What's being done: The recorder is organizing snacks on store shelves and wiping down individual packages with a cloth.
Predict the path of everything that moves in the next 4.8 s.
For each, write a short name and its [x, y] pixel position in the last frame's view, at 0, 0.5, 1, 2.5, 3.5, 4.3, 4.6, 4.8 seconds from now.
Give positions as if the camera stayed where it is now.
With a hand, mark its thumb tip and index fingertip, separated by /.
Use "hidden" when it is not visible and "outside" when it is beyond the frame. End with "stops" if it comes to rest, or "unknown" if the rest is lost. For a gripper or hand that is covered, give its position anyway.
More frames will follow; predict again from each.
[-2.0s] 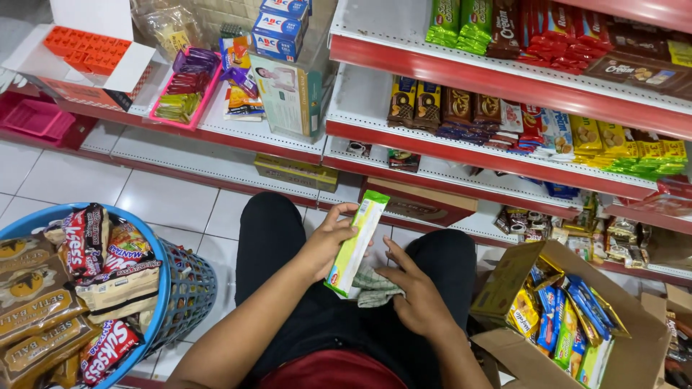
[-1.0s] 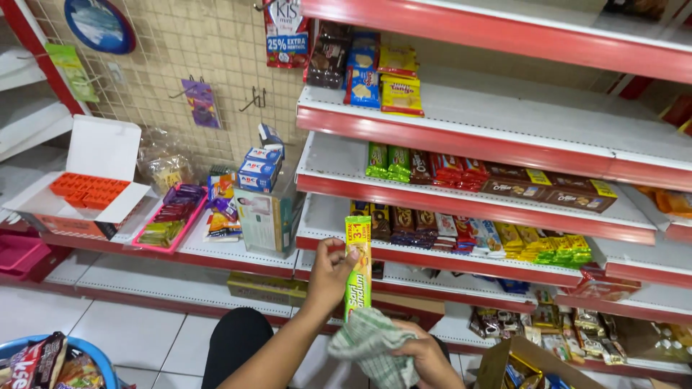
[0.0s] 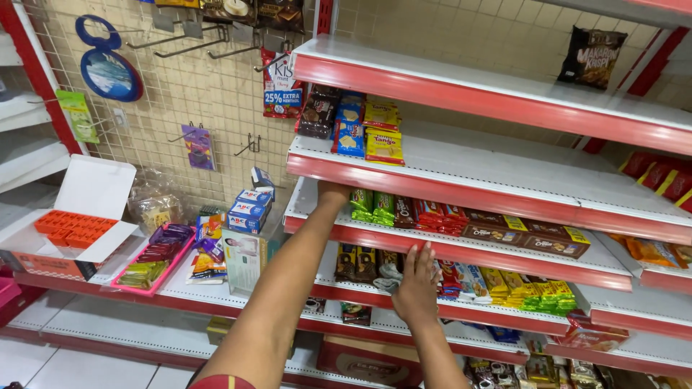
green checked cloth: [389, 279] [392, 280] [393, 280] outside outside outside outside outside
green-yellow Sari Gandum biscuit pack: hidden hidden hidden outside [332, 379] outside outside outside
left hand: [356, 176]/[347, 167] [365, 191]/[350, 175] [362, 191]/[350, 186] outside [332, 387]/outside outside [265, 384]/[305, 385] outside/[294, 382]
right hand: [405, 285]/[417, 245] [406, 288]/[417, 246] [410, 291]/[416, 246] outside outside outside/[347, 375] outside outside

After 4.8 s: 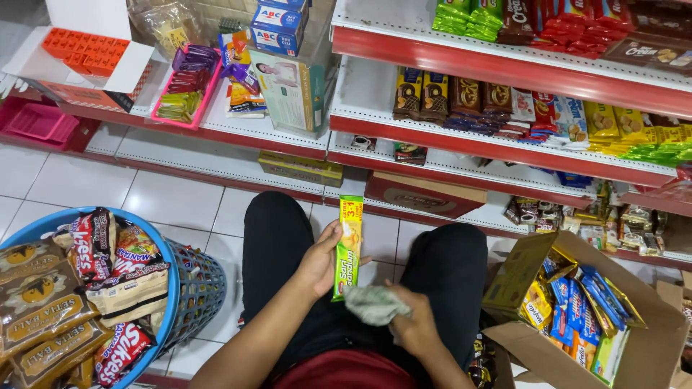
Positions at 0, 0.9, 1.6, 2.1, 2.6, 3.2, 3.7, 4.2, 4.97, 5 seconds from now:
green checked cloth: [375, 304] [351, 329] [395, 260] [498, 146] [480, 120] [478, 119] [482, 60] [478, 58] [544, 273] [542, 278]
green-yellow Sari Gandum biscuit pack: [348, 247] [337, 231] [387, 192] [415, 49] hidden hidden hidden hidden hidden hidden
left hand: [339, 227]/[352, 219] [330, 208]/[340, 211] [380, 234]/[380, 217] [405, 84]/[402, 65] outside outside outside [460, 12]/outside [548, 262]/[539, 240] [549, 263]/[540, 243]
right hand: [396, 310]/[381, 290] [370, 338]/[345, 315] [403, 272]/[392, 245] [505, 173]/[528, 126] [495, 147]/[509, 93] [495, 144]/[505, 93] [516, 40]/[503, 19] [497, 34]/[497, 2] [586, 285]/[569, 273] [598, 295]/[573, 283]

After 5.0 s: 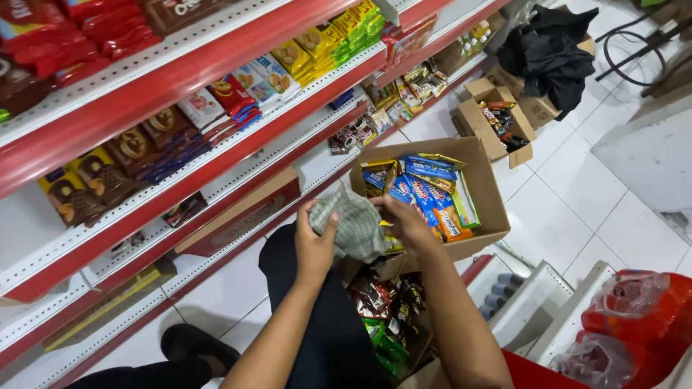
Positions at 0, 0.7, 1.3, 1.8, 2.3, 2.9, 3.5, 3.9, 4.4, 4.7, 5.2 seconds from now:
green checked cloth: [348, 223] [375, 218] [373, 226] [246, 295] [235, 354] [154, 371] [240, 378] [126, 382] outside [219, 380] [174, 352]
green-yellow Sari Gandum biscuit pack: [465, 201] [462, 198] [389, 199] [163, 352] outside outside outside outside outside outside outside
left hand: [336, 214]/[321, 201] [356, 209]/[355, 202] [359, 212]/[363, 214] [213, 307]/[224, 298] outside/[144, 355] [158, 373]/[195, 334] [118, 367]/[118, 342] [124, 364]/[171, 323] [69, 368]/[81, 352] [111, 361]/[88, 351] [67, 346]/[35, 312]
right hand: [389, 197]/[373, 199] [446, 208]/[454, 212] [402, 216]/[403, 201] [273, 289]/[280, 270] [242, 354]/[221, 327] [188, 381]/[136, 369] [248, 379]/[231, 378] [155, 383]/[111, 354] outside [230, 383]/[200, 377] [198, 349]/[143, 342]

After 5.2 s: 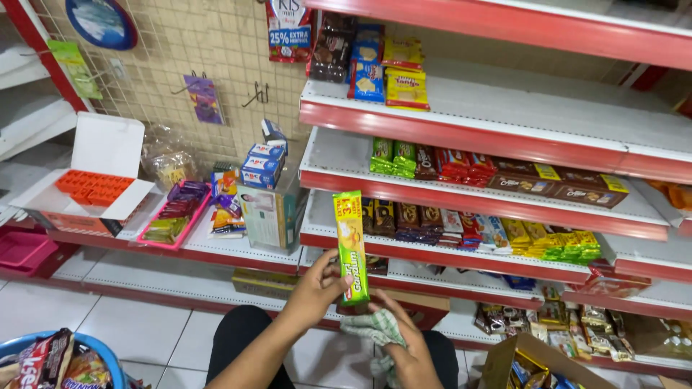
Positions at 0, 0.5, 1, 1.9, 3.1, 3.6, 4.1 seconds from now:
green checked cloth: [374, 333] [422, 234] [423, 235] [430, 268] outside outside [504, 360]
green-yellow Sari Gandum biscuit pack: [351, 247] [372, 161] hidden hidden hidden hidden hidden
green-yellow Sari Gandum biscuit pack: hidden hidden hidden hidden outside outside [474, 331]
left hand: [349, 278]/[344, 253] [372, 156]/[365, 146] [382, 131]/[370, 120] [412, 258]/[398, 233] outside outside [482, 355]/[486, 357]
right hand: [385, 345]/[368, 311] [437, 249]/[446, 207] [434, 250]/[443, 210] [435, 277]/[444, 253] outside outside [477, 363]/[488, 350]

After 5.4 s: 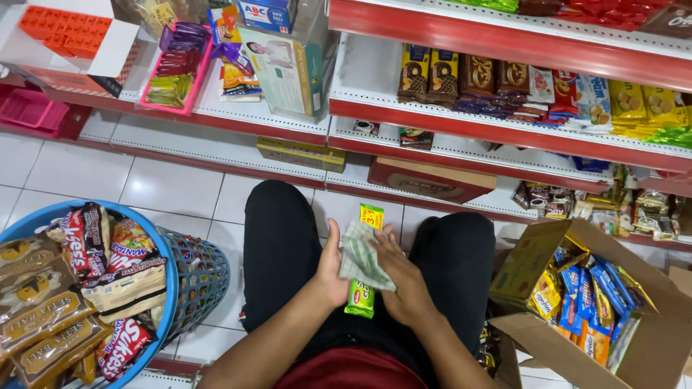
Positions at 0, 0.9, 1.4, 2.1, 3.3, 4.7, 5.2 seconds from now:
green checked cloth: [365, 256] [372, 238] [370, 292] [464, 195] [486, 119] [506, 143] [511, 275]
green-yellow Sari Gandum biscuit pack: [365, 260] [364, 256] [360, 218] [398, 108] hidden hidden hidden
left hand: [333, 220]/[383, 223] [339, 213]/[381, 221] [358, 203]/[338, 181] [389, 145]/[392, 115] outside [484, 185]/[509, 179] [524, 266]/[514, 248]
right hand: [382, 274]/[368, 249] [372, 260]/[379, 231] [381, 293]/[371, 272] [472, 211]/[474, 173] [503, 132]/[516, 73] [498, 164]/[522, 128] [555, 293]/[525, 275]

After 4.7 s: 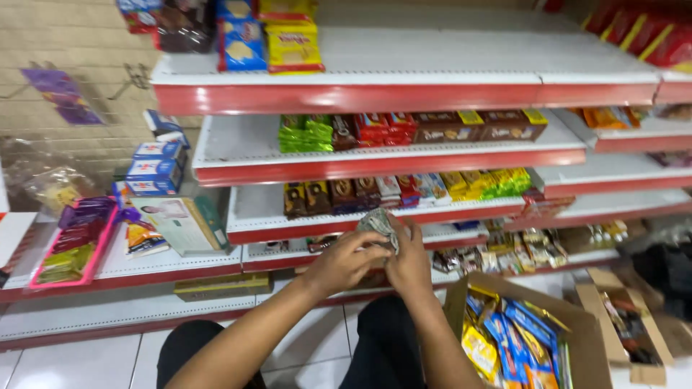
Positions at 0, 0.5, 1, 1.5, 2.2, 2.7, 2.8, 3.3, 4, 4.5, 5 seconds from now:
green checked cloth: [378, 228] [440, 339] [450, 346] [458, 350] [434, 320] [341, 349] [339, 352] [310, 319] [323, 388] [283, 344] outside
green-yellow Sari Gandum biscuit pack: hidden [566, 371] [564, 373] [570, 375] [406, 282] [299, 325] [283, 329] [263, 358] [255, 329] [276, 340] [249, 321]
left hand: [372, 263]/[385, 254] [443, 327]/[433, 313] [453, 332]/[446, 325] [460, 335]/[454, 329] [414, 309]/[420, 307] [309, 334]/[326, 330] [295, 337]/[311, 324] [276, 377]/[277, 320] [256, 323]/[270, 309] [266, 321]/[303, 316] [263, 308]/[252, 287]
right hand: [382, 245]/[389, 214] [479, 345]/[455, 336] outside outside [408, 341]/[409, 320] [332, 355]/[333, 343] [335, 354]/[336, 339] [326, 336]/[318, 300] [338, 382]/[323, 372] [285, 376]/[269, 331] outside

